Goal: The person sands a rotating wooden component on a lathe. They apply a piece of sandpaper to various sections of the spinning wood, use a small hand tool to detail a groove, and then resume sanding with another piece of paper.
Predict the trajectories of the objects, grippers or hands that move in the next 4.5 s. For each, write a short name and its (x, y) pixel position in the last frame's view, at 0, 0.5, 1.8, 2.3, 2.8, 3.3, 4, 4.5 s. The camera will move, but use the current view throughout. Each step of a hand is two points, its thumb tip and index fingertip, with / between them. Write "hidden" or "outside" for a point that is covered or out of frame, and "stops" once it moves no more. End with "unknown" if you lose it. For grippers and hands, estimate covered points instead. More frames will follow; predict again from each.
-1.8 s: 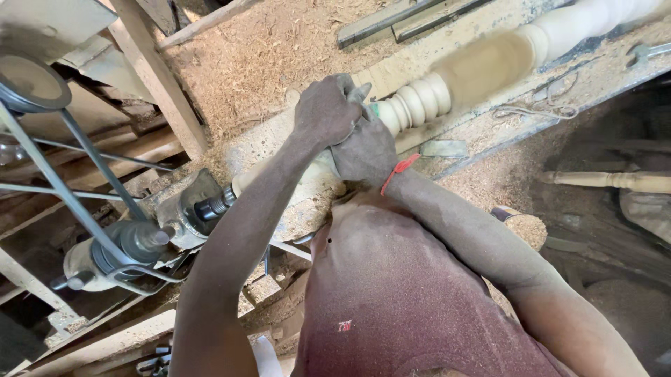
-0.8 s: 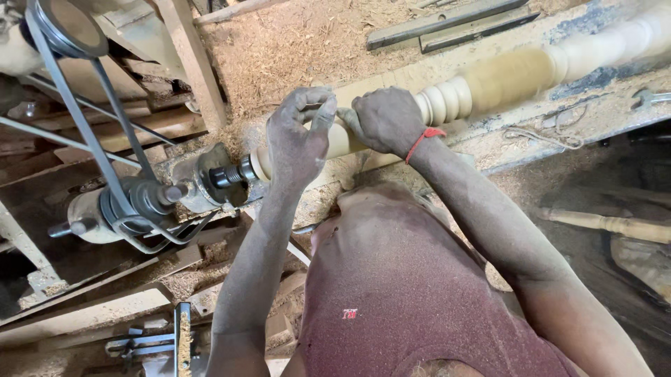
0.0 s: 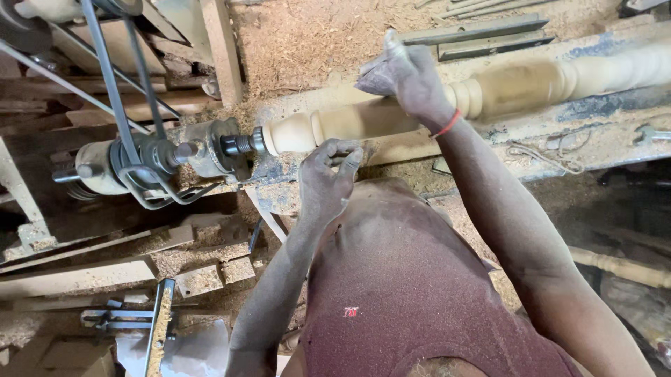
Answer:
green-backed sandpaper piece: (377, 76) (408, 142) (388, 87) (391, 63) (383, 68) (377, 73) (353, 79) (344, 84)
left hand: (358, 151)/(356, 147) (387, 148)/(379, 158) (389, 77)/(387, 69) (398, 58)/(379, 57) (387, 63)/(371, 60) (387, 65)/(366, 64) (361, 72)/(341, 74) (353, 75)/(330, 74)
right hand: (392, 32)/(364, 72) (452, 84)/(396, 116) (391, 130)/(379, 98) (349, 117)/(375, 79) (354, 127)/(368, 84) (359, 126)/(364, 77) (348, 114)/(338, 84) (344, 117)/(331, 86)

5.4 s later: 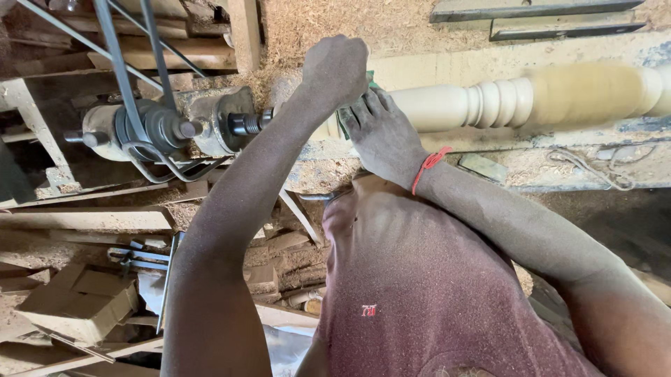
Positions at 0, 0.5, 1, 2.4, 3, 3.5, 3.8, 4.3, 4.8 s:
green-backed sandpaper piece: (363, 94) (362, 95) (362, 97) (361, 93) (380, 93) (399, 91) (407, 90) (424, 89) (440, 88)
left hand: (363, 77)/(349, 72) (364, 76)/(347, 70) (362, 73)/(346, 66) (371, 79)/(354, 81) (392, 77)/(374, 80) (409, 76)/(392, 71) (417, 75)/(397, 69) (432, 74)/(413, 69) (449, 71)/(434, 59)
right hand: (358, 133)/(346, 99) (355, 135)/(346, 102) (355, 138)/(346, 105) (355, 128)/(354, 107) (377, 129)/(365, 93) (394, 129)/(386, 101) (398, 129)/(393, 105) (414, 128)/(406, 96) (427, 132)/(425, 100)

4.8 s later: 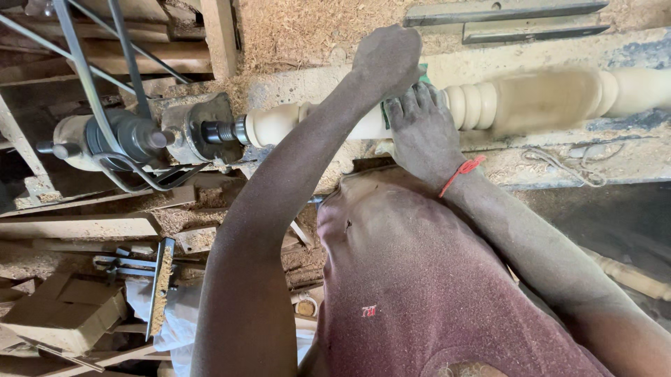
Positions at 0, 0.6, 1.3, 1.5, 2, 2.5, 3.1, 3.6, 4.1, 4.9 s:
green-backed sandpaper piece: (411, 86) (392, 91) (367, 95) (362, 95) (352, 96) (350, 99) (348, 105) (357, 97) (360, 94) (373, 87)
left hand: (420, 68)/(405, 57) (404, 74)/(385, 68) (378, 79)/(360, 75) (366, 74)/(356, 72) (364, 81)/(347, 76) (360, 78)/(347, 74) (357, 75)/(347, 71) (368, 77)/(352, 71) (372, 76)/(356, 67) (387, 72)/(370, 65)
right hand: (400, 130)/(396, 98) (382, 136)/(375, 98) (333, 153)/(346, 105) (330, 147)/(338, 98) (328, 147)/(332, 98) (328, 148)/(333, 98) (329, 155)/(337, 101) (338, 134)/(335, 96) (328, 142)/(337, 97) (359, 131)/(356, 96)

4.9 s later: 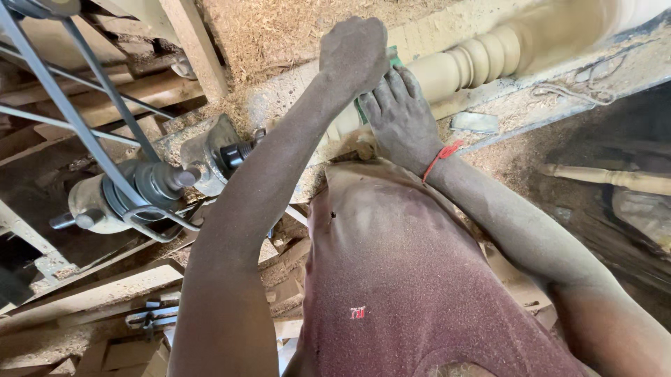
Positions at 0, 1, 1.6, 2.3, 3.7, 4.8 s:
green-backed sandpaper piece: (382, 73) (394, 59) (394, 57) (373, 70) (353, 90) (400, 74)
left hand: (392, 54)/(371, 51) (409, 42)/(384, 33) (408, 39)/(387, 29) (390, 55)/(369, 52) (365, 71)/(342, 67) (416, 54)/(394, 51)
right hand: (379, 122)/(369, 88) (376, 119)/(378, 71) (369, 130)/(380, 62) (354, 143)/(358, 77) (358, 147)/(337, 92) (367, 142)/(384, 79)

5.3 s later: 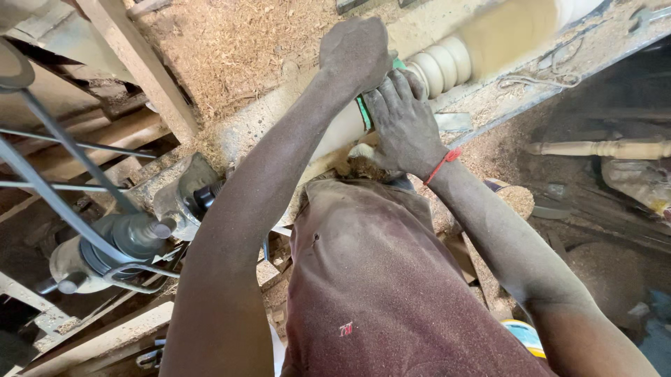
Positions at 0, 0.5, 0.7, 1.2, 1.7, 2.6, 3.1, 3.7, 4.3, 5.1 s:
green-backed sandpaper piece: (382, 82) (372, 88) (359, 93) (343, 99) (326, 110) (310, 117) (313, 117) (326, 109) (358, 89) (360, 79)
left hand: (395, 54)/(372, 48) (384, 61)/(361, 64) (372, 65)/(350, 68) (353, 75)/(333, 84) (334, 83)/(318, 95) (316, 90)/(294, 99) (312, 88)/(295, 96) (329, 80)/(308, 89) (354, 59)/(338, 63) (355, 34)/(344, 41)
right hand: (355, 148)/(372, 86) (351, 157)/(359, 90) (357, 144)/(347, 98) (340, 153)/(326, 107) (329, 158)/(305, 113) (313, 161)/(298, 129) (315, 172)/(300, 125) (330, 157)/(314, 117) (362, 126)/(345, 97) (359, 125)/(346, 68)

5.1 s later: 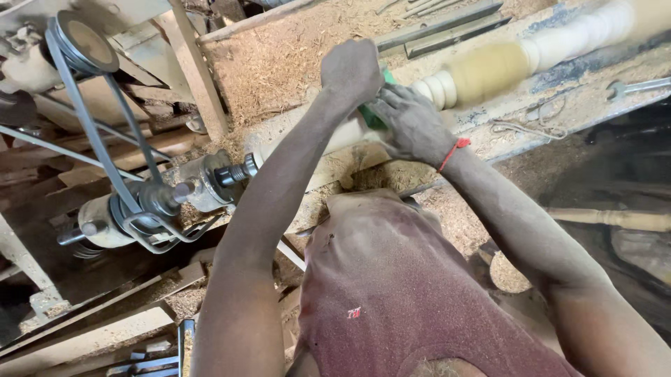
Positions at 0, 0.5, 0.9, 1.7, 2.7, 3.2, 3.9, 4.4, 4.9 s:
green-backed sandpaper piece: (375, 103) (382, 121) (380, 161) (388, 182) (366, 194) (365, 201) (368, 170) (381, 149) (389, 120)
left hand: (375, 69)/(365, 74) (367, 81)/(362, 95) (354, 149)/(356, 146) (358, 185)/(353, 150) (349, 187)/(356, 165) (349, 190)/(349, 185) (360, 146)/(362, 143) (372, 145)/(381, 137) (378, 108)/(391, 106)
right hand: (371, 139)/(365, 91) (419, 144)/(444, 108) (405, 162)/(405, 150) (396, 184)/(405, 185) (375, 208)/(373, 198) (374, 209)/(372, 198) (387, 193)/(385, 169) (402, 176)/(400, 151) (397, 151)/(405, 113)

